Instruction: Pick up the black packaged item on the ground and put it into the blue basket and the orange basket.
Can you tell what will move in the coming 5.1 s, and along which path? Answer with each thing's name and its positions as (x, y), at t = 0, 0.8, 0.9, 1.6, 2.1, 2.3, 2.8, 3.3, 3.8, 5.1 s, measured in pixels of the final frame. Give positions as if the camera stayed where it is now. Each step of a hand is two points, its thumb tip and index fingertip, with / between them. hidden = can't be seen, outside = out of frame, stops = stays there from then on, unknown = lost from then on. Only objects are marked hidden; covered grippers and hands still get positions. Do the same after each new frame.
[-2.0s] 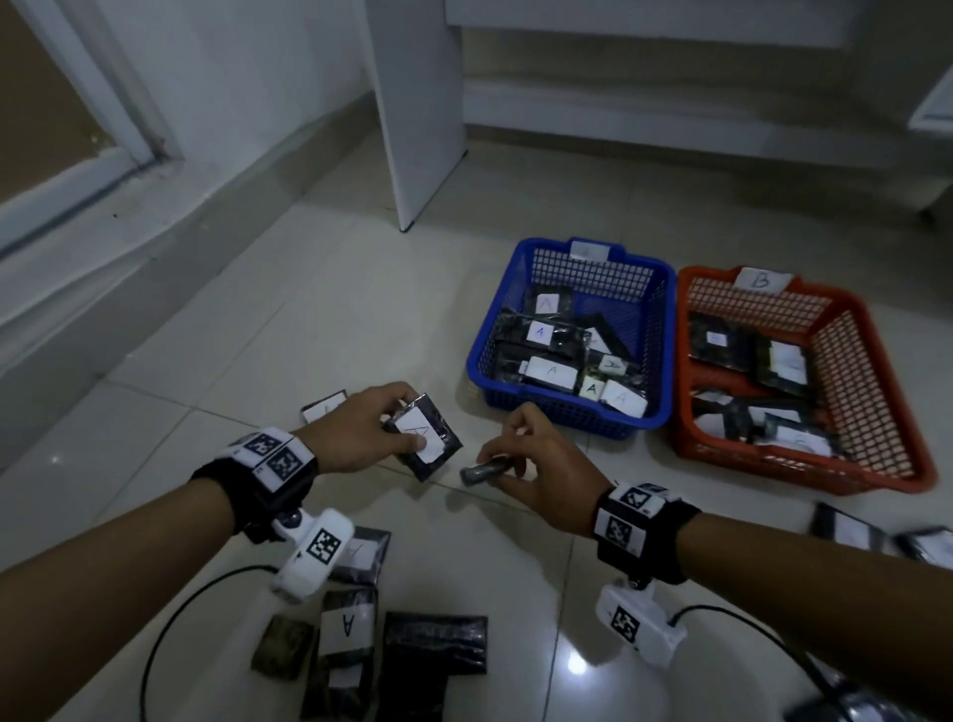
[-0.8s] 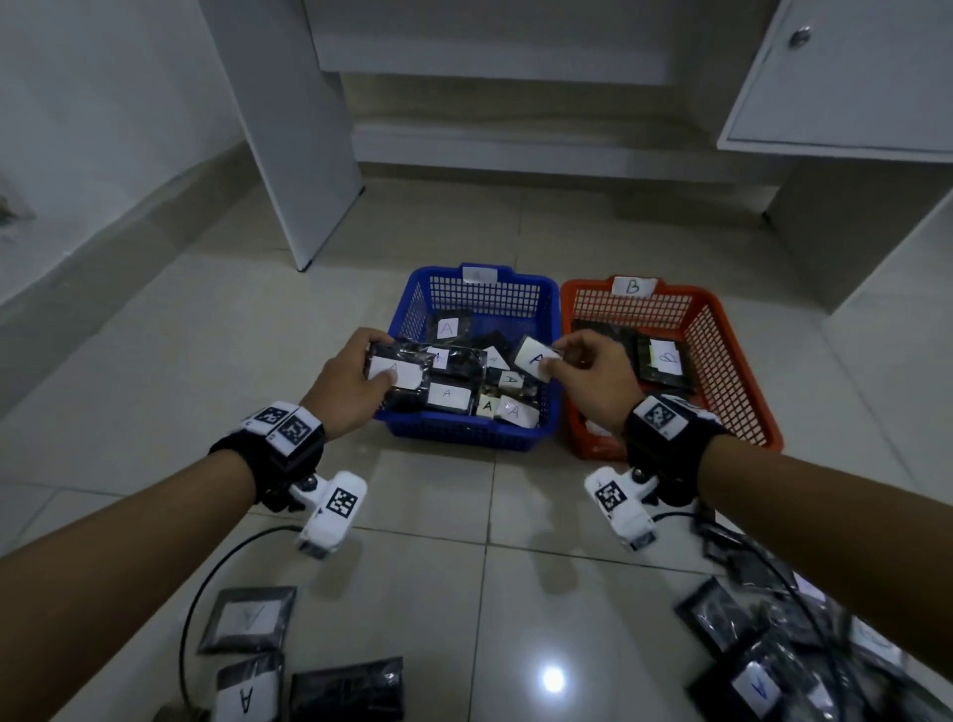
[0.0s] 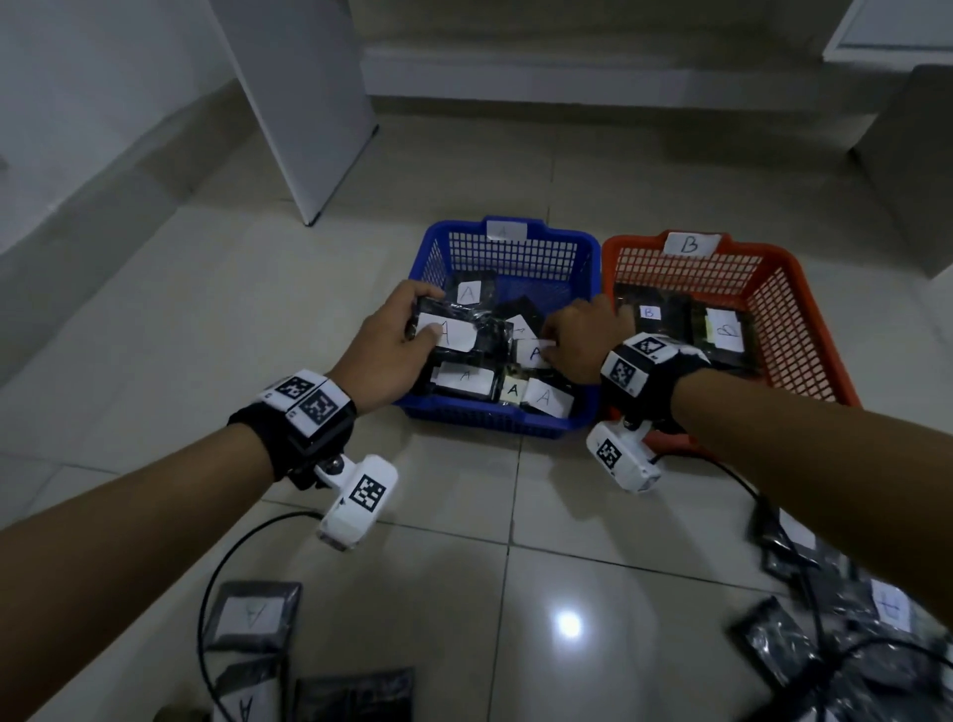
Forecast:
small flat black packet labelled A: (226, 449) (226, 449) (226, 449) (225, 442) (255, 427) (259, 421) (309, 401) (444, 316) (473, 317) (487, 336)
flat grey-black packet labelled A: (252, 615) (252, 615) (252, 615) (252, 615) (246, 615) (235, 623) (380, 445) (546, 326) (544, 345) (544, 345)
left hand: (435, 322)/(443, 295) (357, 349)/(359, 329) (312, 368)/(312, 354) (217, 471)/(199, 435) (245, 440)/(246, 428) (249, 435)/(247, 424) (297, 418)/(298, 399) (429, 327)/(435, 297) (458, 323)/(472, 295) outside/(268, 667)
right hand: (543, 341)/(547, 335) (563, 340)/(563, 323) (557, 339)/(560, 311) (268, 601)/(287, 535) (253, 627)/(275, 572) (247, 638)/(260, 596) (389, 443)/(396, 420) (569, 325)/(580, 296) (570, 313)/(568, 301) outside/(359, 655)

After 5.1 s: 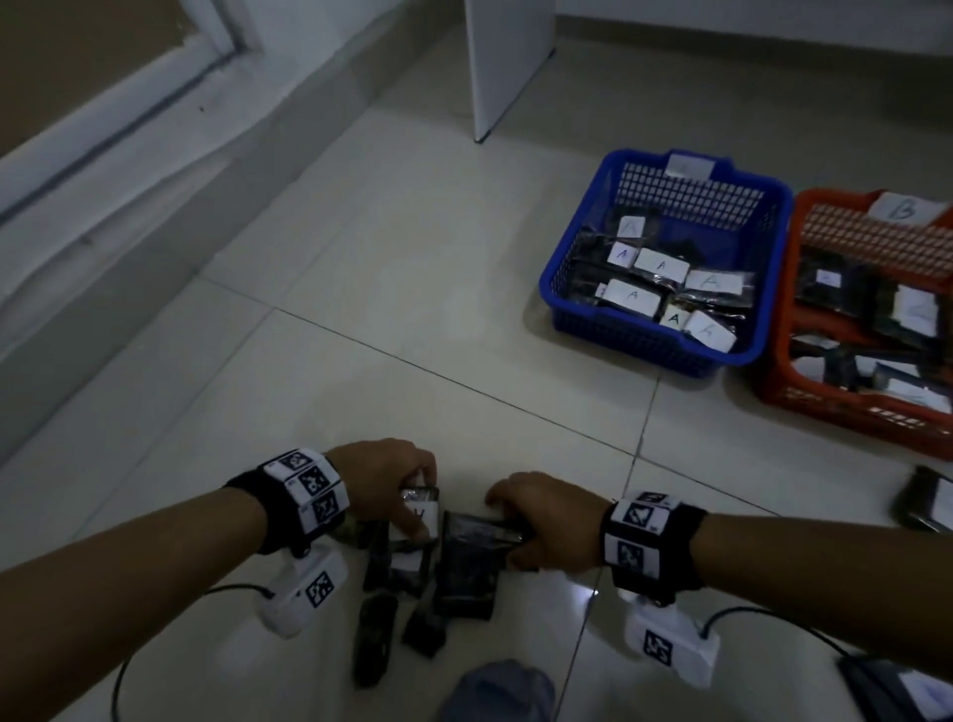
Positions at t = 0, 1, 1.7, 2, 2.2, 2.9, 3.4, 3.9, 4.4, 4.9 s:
small packet with black A label: (415, 514) (523, 391) (612, 248) stops
oblong glossy black packet labelled A: (484, 531) (605, 412) (732, 272) (711, 288) stops
long black packet with blue A label: (399, 566) (399, 566) (399, 566) (399, 566) (399, 566) (421, 522) (459, 463) (530, 398) (580, 295) (606, 277)
square black packet labelled A: (468, 581) (468, 581) (468, 581) (468, 581) (468, 581) (470, 579) (521, 465) (609, 423) (685, 313) (690, 306)
left hand: (428, 532)/(425, 488) (527, 378)/(529, 362) (600, 240)/(612, 220) (600, 234)/(615, 229) (584, 228)/(602, 226) (430, 513)/(445, 465) (462, 440)/(457, 416) (522, 377)/(526, 350) (561, 281)/(570, 243) (585, 256)/(575, 226)
right hand: (511, 558)/(494, 502) (618, 444)/(623, 416) (777, 272)/(764, 260) (750, 281)/(740, 265) (743, 286)/(733, 266) (479, 582)/(469, 518) (540, 470)/(525, 465) (615, 433)/(610, 415) (693, 317)/(698, 282) (738, 311)/(747, 282)

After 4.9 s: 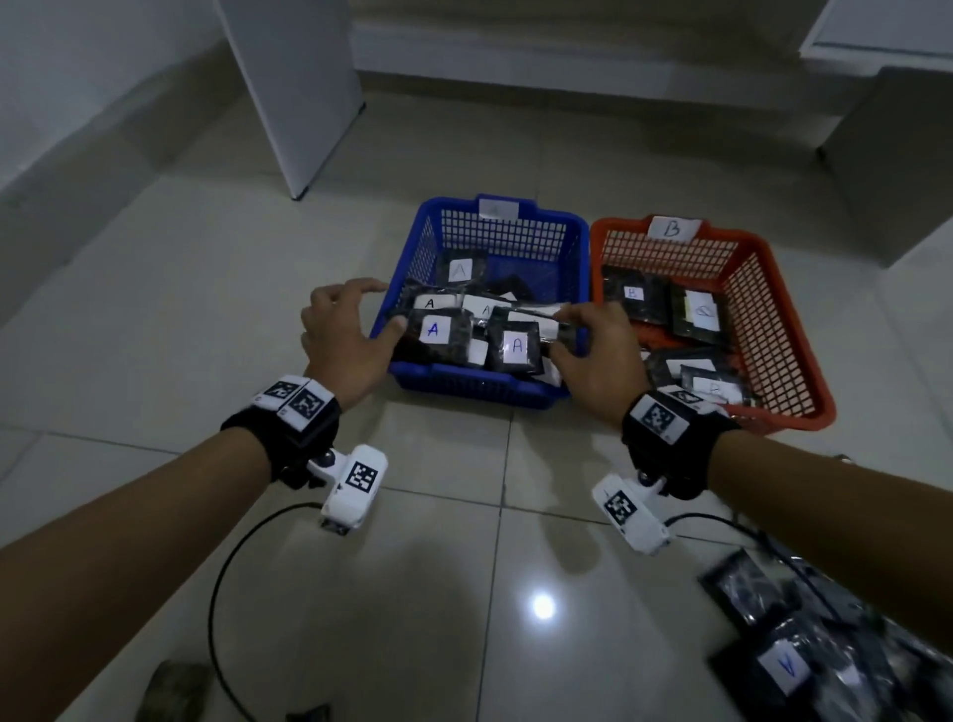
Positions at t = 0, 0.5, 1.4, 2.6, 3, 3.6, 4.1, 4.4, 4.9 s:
small greenish-black packet: (176, 692) (194, 669) (229, 624) (491, 328) (482, 336) stops
small narrow shiny black packet: (308, 715) (308, 715) (314, 591) (545, 333) (532, 344) (546, 348) stops
left hand: (400, 317)/(384, 287) (293, 561)/(281, 519) (203, 634)/(247, 610) (498, 321)/(488, 299) (483, 324)/(466, 314) (309, 671)/(304, 622) outside outside outside
right hand: (555, 345)/(556, 317) (378, 594)/(367, 566) (332, 571)/(330, 575) (547, 338)/(556, 317) (533, 341)/(550, 340) (378, 552)/(364, 525) (447, 550)/(436, 535) (468, 547)/(459, 534) (520, 530)/(512, 518)

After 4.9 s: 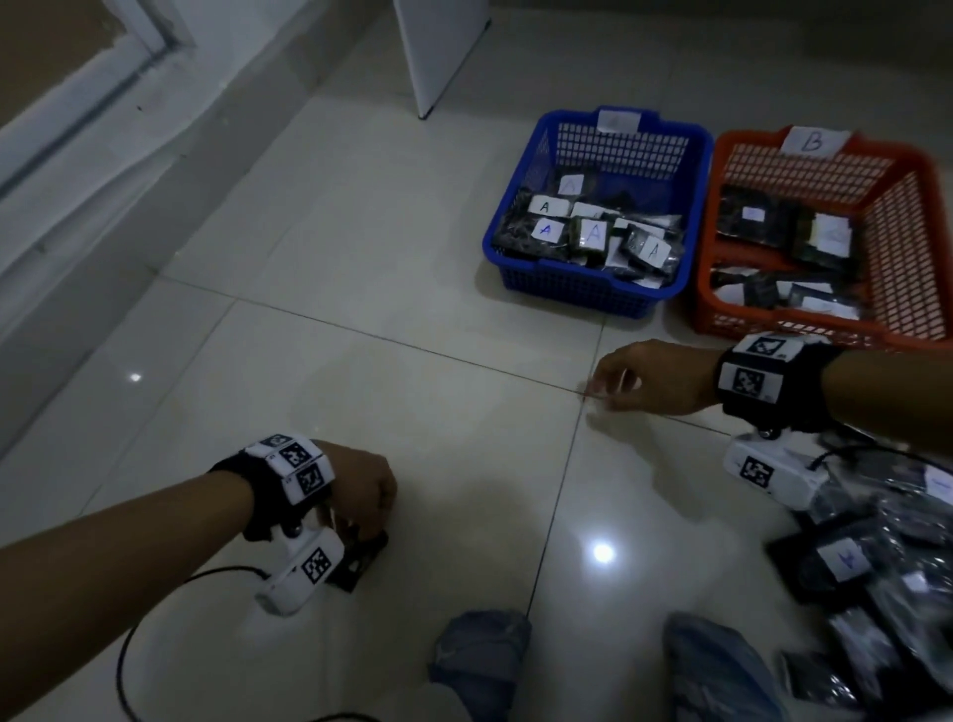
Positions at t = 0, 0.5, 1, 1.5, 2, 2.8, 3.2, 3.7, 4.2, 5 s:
narrow dark packet labelled A: (357, 558) (559, 393) (693, 403) (721, 395) (715, 397) (690, 340) (603, 158) (591, 194) stops
shiny black packet labelled B: (815, 493) (815, 493) (804, 492) (789, 449) (803, 461) (755, 376) (785, 377) (839, 295) (795, 287) (795, 289)
left hand: (363, 531)/(370, 524) (565, 374)/(578, 374) (671, 388)/(703, 389) (727, 401)/(719, 380) (685, 418)/(703, 387) (688, 326)/(679, 303) (595, 152)/(577, 149) (590, 179)/(577, 180) (643, 158)/(638, 148) (774, 452)/(774, 449)
right hand: (604, 400)/(597, 393) (804, 430)/(794, 419) (839, 516)/(799, 475) (804, 462)/(815, 444) (800, 475)/(799, 450) (775, 370)/(762, 333) (808, 370)/(798, 337) (873, 286)/(879, 263) (829, 282)/(829, 275) (875, 422)/(897, 405)

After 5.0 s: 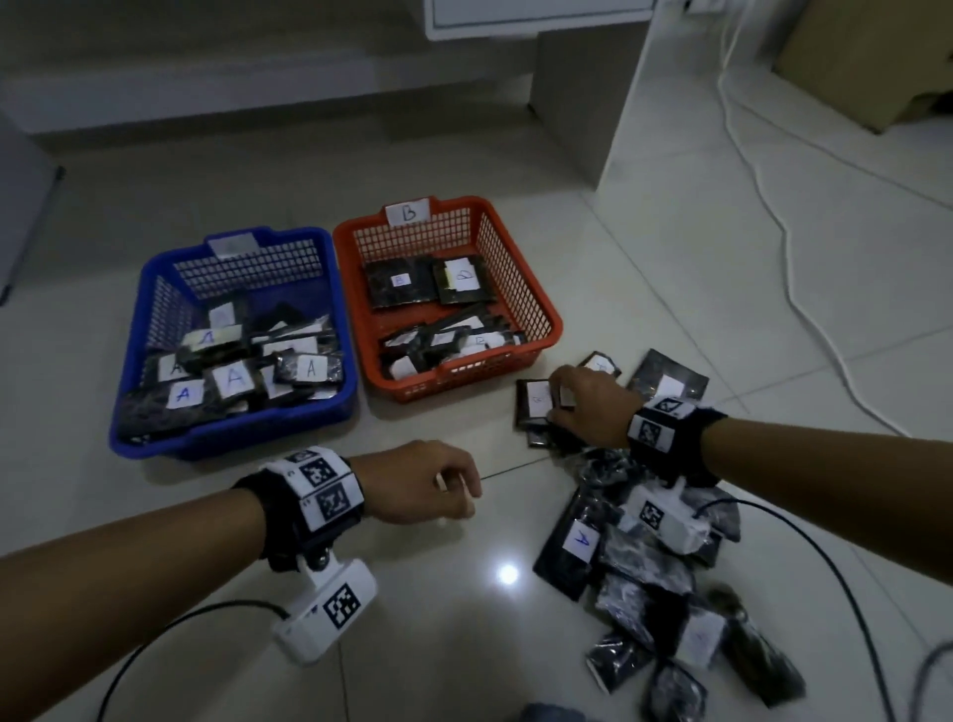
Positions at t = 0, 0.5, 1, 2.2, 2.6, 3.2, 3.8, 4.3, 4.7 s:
black packet with wide B label: (536, 402) (517, 407) (488, 479) (422, 498) (398, 512) (428, 356) (442, 344) stops
small flat black packet labelled B: (542, 438) (542, 438) (542, 438) (512, 439) (486, 457) (516, 296) (501, 325) (515, 329) (515, 329)
left hand: (477, 505)/(481, 496) (434, 479)/(435, 471) (472, 471)/(472, 461) (399, 492)/(414, 469) (371, 506)/(387, 481) (412, 359)/(411, 325) (426, 344)/(426, 317) (541, 409)/(542, 402) (571, 462)/(580, 444)
right hand: (546, 413)/(554, 389) (522, 434)/(521, 371) (508, 483)/(508, 458) (526, 454)/(547, 440) (498, 482)/(489, 455) (534, 298)/(536, 293) (510, 320)/(515, 306) (624, 358)/(613, 357) (641, 410)/(640, 350)

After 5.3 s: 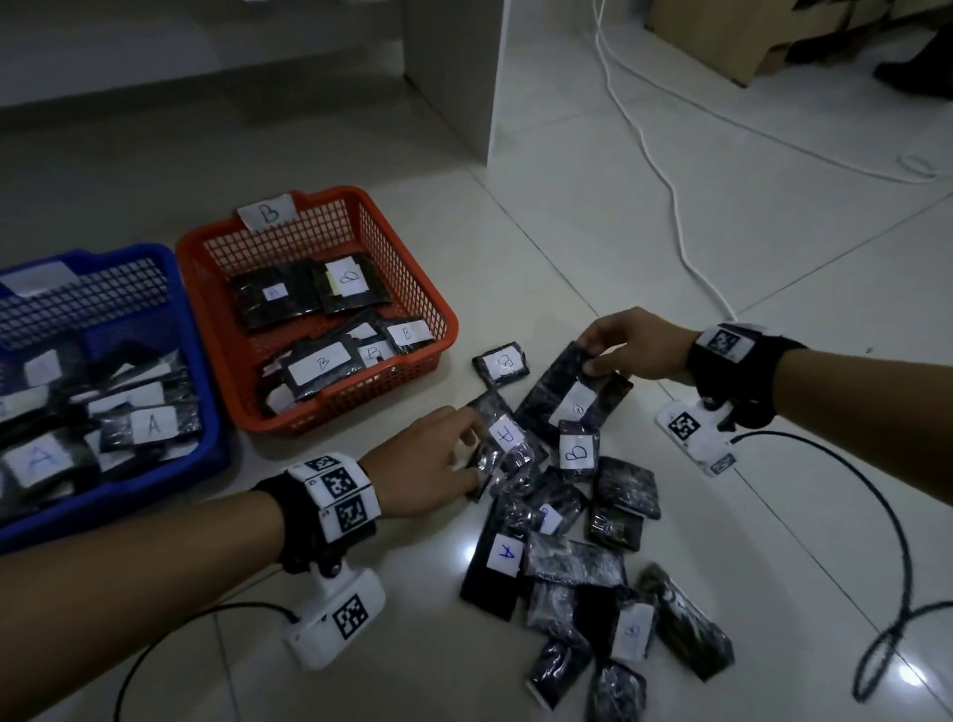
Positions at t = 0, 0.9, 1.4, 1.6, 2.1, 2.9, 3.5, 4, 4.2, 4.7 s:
large black packet labelled B: (573, 397) (386, 439) (325, 436) (296, 416) (284, 372) (271, 271) (271, 292) (272, 311) stops
small black packet with white label: (502, 363) (502, 363) (498, 367) (497, 365) (476, 326) (390, 332) (403, 331) stops
slim glossy black packet labelled A: (503, 429) (503, 429) (503, 429) (503, 429) (503, 429) (503, 429) (503, 429) (466, 440) (432, 463) (377, 468)
small square black packet labelled B: (578, 451) (578, 451) (578, 451) (578, 451) (578, 451) (578, 451) (578, 451) (565, 441) (560, 437) (548, 428)
left hand: (489, 471)/(492, 436) (380, 449)/(368, 412) (311, 431)/(313, 397) (286, 407)/(284, 365) (281, 378)/(263, 313) (272, 259)/(258, 267) (330, 257)/(341, 243) (434, 429)/(447, 415) (421, 457)/(416, 418) (381, 487)/(377, 435)
right hand: (589, 371)/(583, 354) (422, 466)/(425, 465) (483, 364)/(519, 356) (486, 376)/(515, 345) (471, 327)/(474, 303) (402, 327)/(390, 321) (507, 345)/(500, 343) (489, 452)/(470, 421) (447, 463)/(438, 425) (543, 433)/(531, 399)

